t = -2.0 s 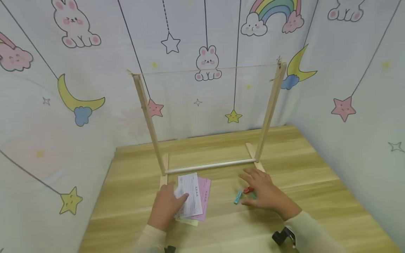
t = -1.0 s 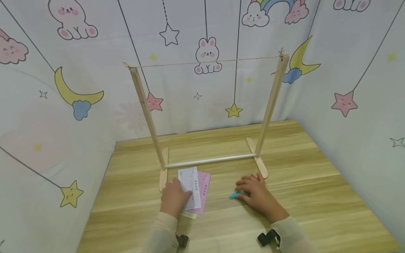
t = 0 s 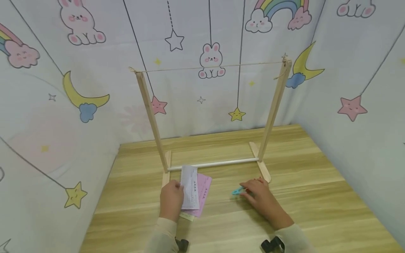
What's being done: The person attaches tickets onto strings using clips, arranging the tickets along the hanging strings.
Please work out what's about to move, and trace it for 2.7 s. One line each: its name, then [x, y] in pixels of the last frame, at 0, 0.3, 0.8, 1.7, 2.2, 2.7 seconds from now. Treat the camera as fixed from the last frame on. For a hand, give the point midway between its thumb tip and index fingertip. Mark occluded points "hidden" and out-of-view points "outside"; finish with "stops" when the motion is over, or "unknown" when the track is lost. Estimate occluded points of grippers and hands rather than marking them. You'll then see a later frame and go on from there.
white paper ticket: [189, 188] [187, 175] [171, 121] [161, 104] stops
blue clip: [238, 191] [239, 186] [219, 110] [155, 70] [153, 76] [153, 71]
left hand: [179, 185] [175, 175] [158, 126] [150, 108] [150, 108] [145, 107]
right hand: [236, 189] [238, 183] [221, 109] [153, 63] [152, 69] [150, 62]

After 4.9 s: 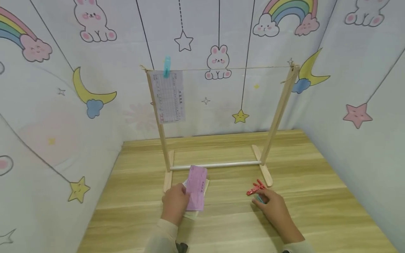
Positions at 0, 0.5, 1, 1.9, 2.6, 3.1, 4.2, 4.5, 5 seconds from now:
pink paper ticket: [196, 188] [194, 163] [198, 115] [192, 100] [191, 99] [190, 101] [195, 97] stops
yellow paper ticket: [205, 190] [205, 190] [205, 190] [205, 190] [205, 190] [205, 190] [196, 197] stops
blue clip: [259, 199] [257, 183] [235, 97] [195, 66] stops
left hand: [185, 192] [185, 167] [191, 120] [188, 108] [187, 107] [182, 110] [188, 191] [188, 193] [186, 194]
right hand: [250, 195] [252, 177] [234, 95] [192, 59] [190, 65] [208, 55] [256, 179] [253, 180] [251, 187]

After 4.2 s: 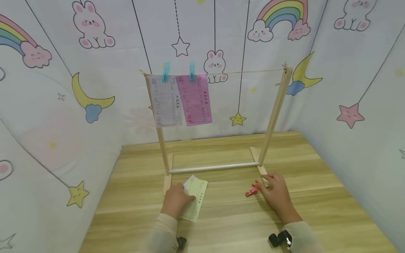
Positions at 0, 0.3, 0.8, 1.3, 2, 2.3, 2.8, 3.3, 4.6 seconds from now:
yellow paper ticket: [196, 198] [196, 199] [196, 198] [196, 199] [200, 185] [201, 164] [214, 116] [219, 105] [219, 104]
red clip: [251, 192] [251, 192] [251, 192] [250, 190] [258, 181] [263, 153] [248, 82] [225, 68] [221, 73]
left hand: [187, 193] [187, 195] [186, 197] [184, 190] [189, 177] [189, 159] [202, 114] [208, 105] [208, 102]
right hand: [254, 180] [251, 181] [249, 187] [247, 191] [257, 177] [263, 151] [250, 80] [225, 61] [217, 69]

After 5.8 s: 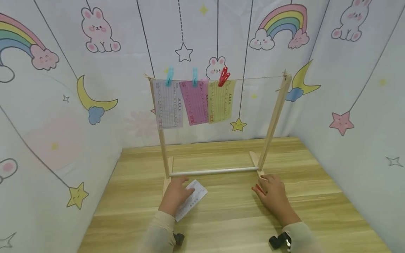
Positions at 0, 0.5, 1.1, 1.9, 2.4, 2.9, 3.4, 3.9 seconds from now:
white paper ticket: [192, 198] [194, 197] [193, 201] [198, 188] [218, 151] [248, 119] [255, 108] [256, 104]
red clip: [258, 190] [259, 190] [260, 190] [261, 186] [269, 151] [268, 86] [253, 73] [251, 76]
left hand: [188, 183] [187, 192] [187, 195] [189, 181] [202, 144] [227, 111] [235, 102] [235, 100]
right hand: [251, 182] [250, 186] [251, 186] [253, 182] [264, 147] [265, 85] [251, 68] [248, 72]

